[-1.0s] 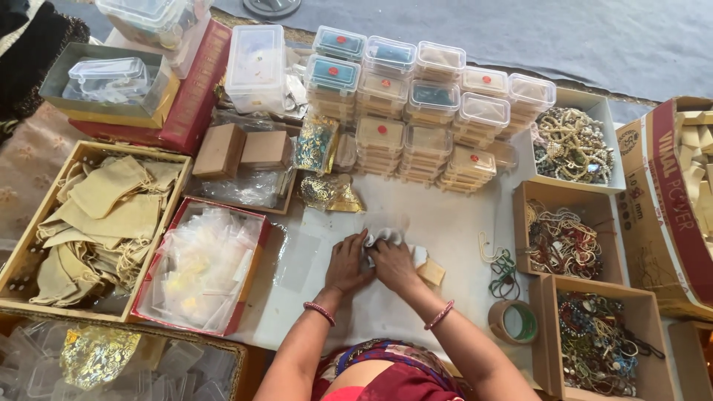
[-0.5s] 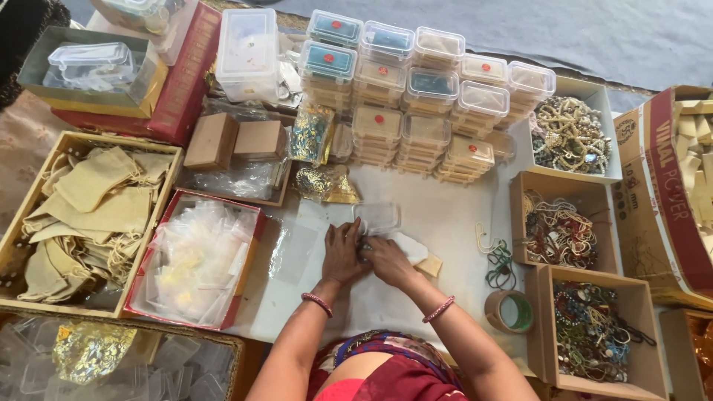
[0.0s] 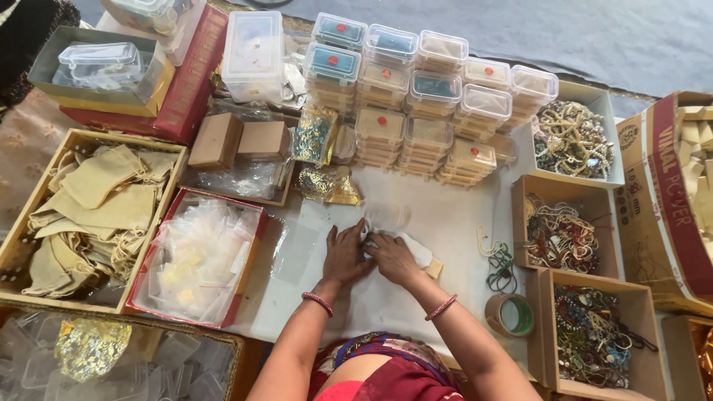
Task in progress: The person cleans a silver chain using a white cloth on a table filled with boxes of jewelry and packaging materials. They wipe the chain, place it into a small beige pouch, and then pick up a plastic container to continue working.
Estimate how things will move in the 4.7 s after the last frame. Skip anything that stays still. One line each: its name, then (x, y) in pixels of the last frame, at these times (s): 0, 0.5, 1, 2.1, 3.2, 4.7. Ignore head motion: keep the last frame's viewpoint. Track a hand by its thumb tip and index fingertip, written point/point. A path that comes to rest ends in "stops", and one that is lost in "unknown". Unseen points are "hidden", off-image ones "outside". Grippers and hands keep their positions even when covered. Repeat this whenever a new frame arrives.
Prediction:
white cloth: (410, 246) (424, 259) (397, 208) (392, 206) (401, 226) (395, 214)
left hand: (373, 260)/(362, 218) (375, 260)/(361, 217) (379, 261)/(365, 221) (382, 261)/(368, 229) (384, 265)/(369, 229) (385, 272)/(370, 234)
right hand: (376, 256)/(364, 248) (378, 250)/(383, 247) (385, 222)/(391, 212) (395, 222)/(386, 220) (399, 227)/(394, 221) (389, 231)/(383, 221)

